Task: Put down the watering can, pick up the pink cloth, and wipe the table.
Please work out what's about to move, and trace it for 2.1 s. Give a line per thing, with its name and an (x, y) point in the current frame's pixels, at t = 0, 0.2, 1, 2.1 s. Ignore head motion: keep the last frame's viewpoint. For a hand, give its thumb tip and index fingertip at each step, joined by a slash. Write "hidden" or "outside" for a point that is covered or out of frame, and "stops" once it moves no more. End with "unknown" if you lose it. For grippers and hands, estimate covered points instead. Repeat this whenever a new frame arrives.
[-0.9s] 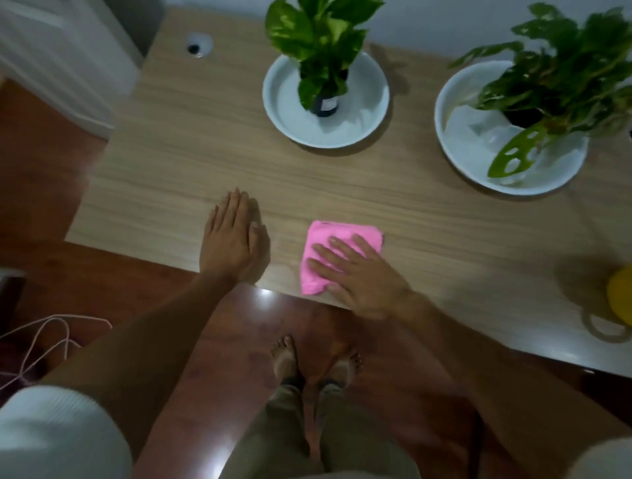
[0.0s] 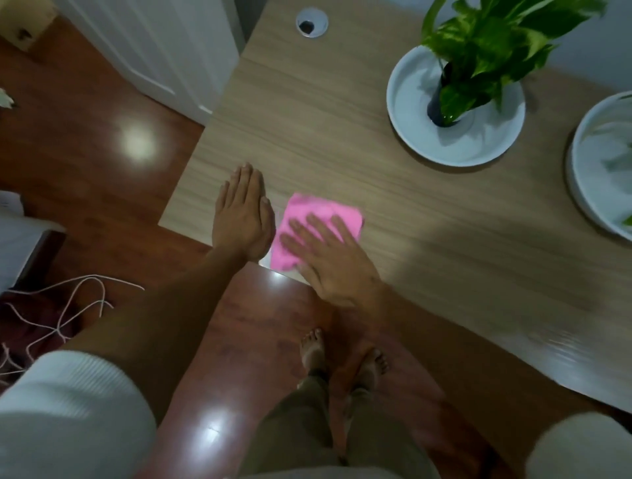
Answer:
pink cloth: (315, 231) (367, 283) outside outside
left hand: (262, 200)/(252, 172) (292, 206)/(287, 177) (626, 306)/(615, 313) outside
right hand: (300, 262)/(287, 232) (361, 313)/(343, 289) outside outside

